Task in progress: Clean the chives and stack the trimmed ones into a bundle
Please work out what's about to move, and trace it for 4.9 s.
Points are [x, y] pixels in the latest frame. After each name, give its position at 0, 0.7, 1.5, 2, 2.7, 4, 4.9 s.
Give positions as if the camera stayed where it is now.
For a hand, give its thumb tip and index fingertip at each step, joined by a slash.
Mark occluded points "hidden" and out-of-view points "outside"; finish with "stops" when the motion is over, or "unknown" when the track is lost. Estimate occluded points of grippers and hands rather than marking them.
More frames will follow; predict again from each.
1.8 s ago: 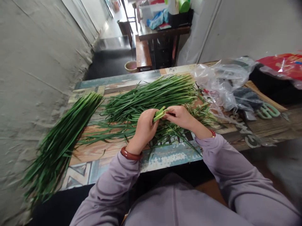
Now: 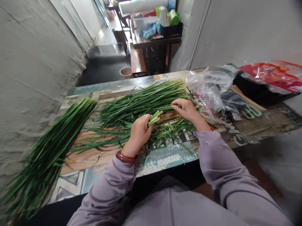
bunch of trimmed chives: [126, 134] [127, 134] [126, 135] [126, 137] [127, 136] [107, 142] [119, 148]
left hand: [152, 122]/[153, 122] [151, 122]/[152, 120] [152, 121]/[152, 123] [152, 124]/[153, 125] [154, 124]/[156, 124] [128, 110]/[131, 117] [150, 138]/[153, 133]
right hand: [172, 106]/[171, 108] [165, 115]/[164, 115] [168, 103]/[166, 107] [161, 114]/[161, 117] [159, 116]/[163, 117] [150, 135]/[151, 136] [153, 134]/[153, 135]

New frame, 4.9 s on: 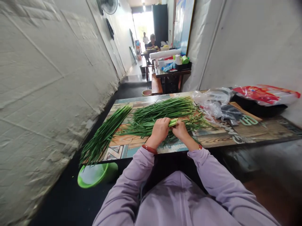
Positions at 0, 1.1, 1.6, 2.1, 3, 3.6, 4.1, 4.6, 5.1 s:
bunch of trimmed chives: [149, 129] [152, 131] [159, 130] [167, 128] [189, 117] [193, 120] [192, 117] [179, 116] [173, 119]
left hand: [168, 125]/[170, 123] [170, 130]/[171, 129] [180, 132]/[184, 129] [182, 144]/[175, 123] [142, 133]/[139, 124] [143, 141]/[142, 134] [151, 131]/[152, 125] [153, 122]/[158, 112] [170, 121]/[171, 107]
right hand: [170, 125]/[170, 126] [177, 121]/[171, 114] unknown

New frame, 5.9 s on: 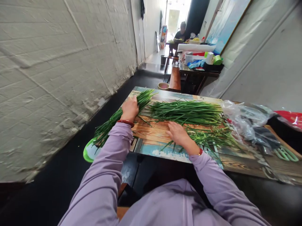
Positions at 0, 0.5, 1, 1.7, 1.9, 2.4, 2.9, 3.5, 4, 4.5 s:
heap of chive trimmings: [208, 137] [208, 137] [224, 134] [208, 129] stops
left hand: [138, 106]/[135, 97] [141, 111]/[138, 102] [172, 131]/[174, 123] [179, 125]/[184, 123] [176, 126]/[181, 123] [193, 115]/[196, 110] [192, 107]/[187, 100] [190, 107]/[186, 100] [189, 118]/[194, 106] [191, 118]/[196, 111]
right hand: [167, 133]/[167, 126] [177, 130]/[178, 124] [180, 136]/[178, 129] [197, 136]/[195, 128] [200, 134]/[196, 131] [208, 115]/[205, 115] [199, 121]/[199, 112] [198, 122]/[200, 117] [195, 122]/[195, 119] [226, 111]/[221, 109]

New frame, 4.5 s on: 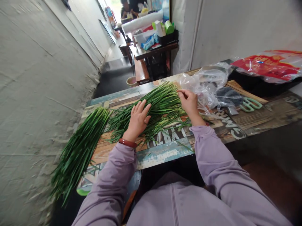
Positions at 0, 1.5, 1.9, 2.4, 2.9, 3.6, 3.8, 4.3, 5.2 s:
small bunch of chive stalks: hidden [141, 118] [137, 122] [143, 128] [137, 126] [141, 128] [143, 129] [143, 128] [138, 122]
left hand: [150, 117]/[152, 106] [146, 114]/[150, 113] [144, 116]/[147, 111] [153, 121]/[153, 124] [144, 123]/[146, 120] [151, 118]/[153, 121] [155, 120]/[155, 124] [156, 120]/[154, 125] [147, 115]/[149, 114]
right hand: [179, 93]/[176, 92] [167, 109]/[166, 110] [159, 115]/[159, 118] [162, 112]/[164, 115] [170, 107]/[171, 108] [155, 123]/[155, 123] [156, 119]/[157, 120] [158, 110]/[161, 115] [154, 117]/[154, 118]

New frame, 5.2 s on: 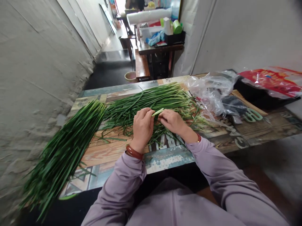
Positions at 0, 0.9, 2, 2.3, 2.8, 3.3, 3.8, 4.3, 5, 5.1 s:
small bunch of chive stalks: [143, 122] [152, 133] [147, 128] [148, 128] [147, 129] [143, 125] [143, 125] [147, 125] stops
left hand: [154, 116]/[156, 114] [169, 129]/[167, 130] [160, 120]/[160, 126] [162, 122]/[161, 125] [158, 122]/[158, 123] [154, 116]/[153, 119] [155, 116]/[156, 119] [160, 118]/[161, 121] [158, 117]/[157, 124] [158, 118]/[157, 124]
right hand: [160, 118]/[158, 119] [177, 107]/[177, 108] [175, 104]/[172, 105] [173, 107]/[160, 104] [178, 106]/[167, 100] [177, 109]/[176, 110] [175, 111]/[175, 112] [166, 117]/[166, 115] [168, 112]/[169, 115] [168, 113]/[168, 115]

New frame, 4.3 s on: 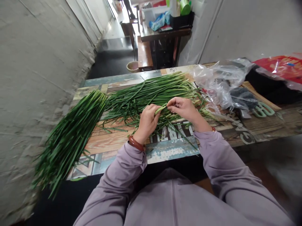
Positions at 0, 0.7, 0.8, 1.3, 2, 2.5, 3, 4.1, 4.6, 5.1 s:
left hand: [161, 109]/[162, 113] [159, 109]/[157, 115] [159, 109]/[158, 116] [155, 106]/[156, 112] [155, 105]/[155, 112] [154, 105]/[155, 110] [160, 110]/[159, 116] [156, 108]/[157, 114] [162, 112]/[162, 116] [157, 107]/[156, 112]
right hand: [167, 109]/[167, 107] [169, 104]/[170, 107] [169, 104]/[170, 107] [184, 90]/[181, 94] [179, 100]/[177, 103] [175, 103]/[174, 103] [168, 105]/[168, 108] [183, 95]/[179, 97] [177, 97]/[174, 100] [178, 102]/[177, 103]

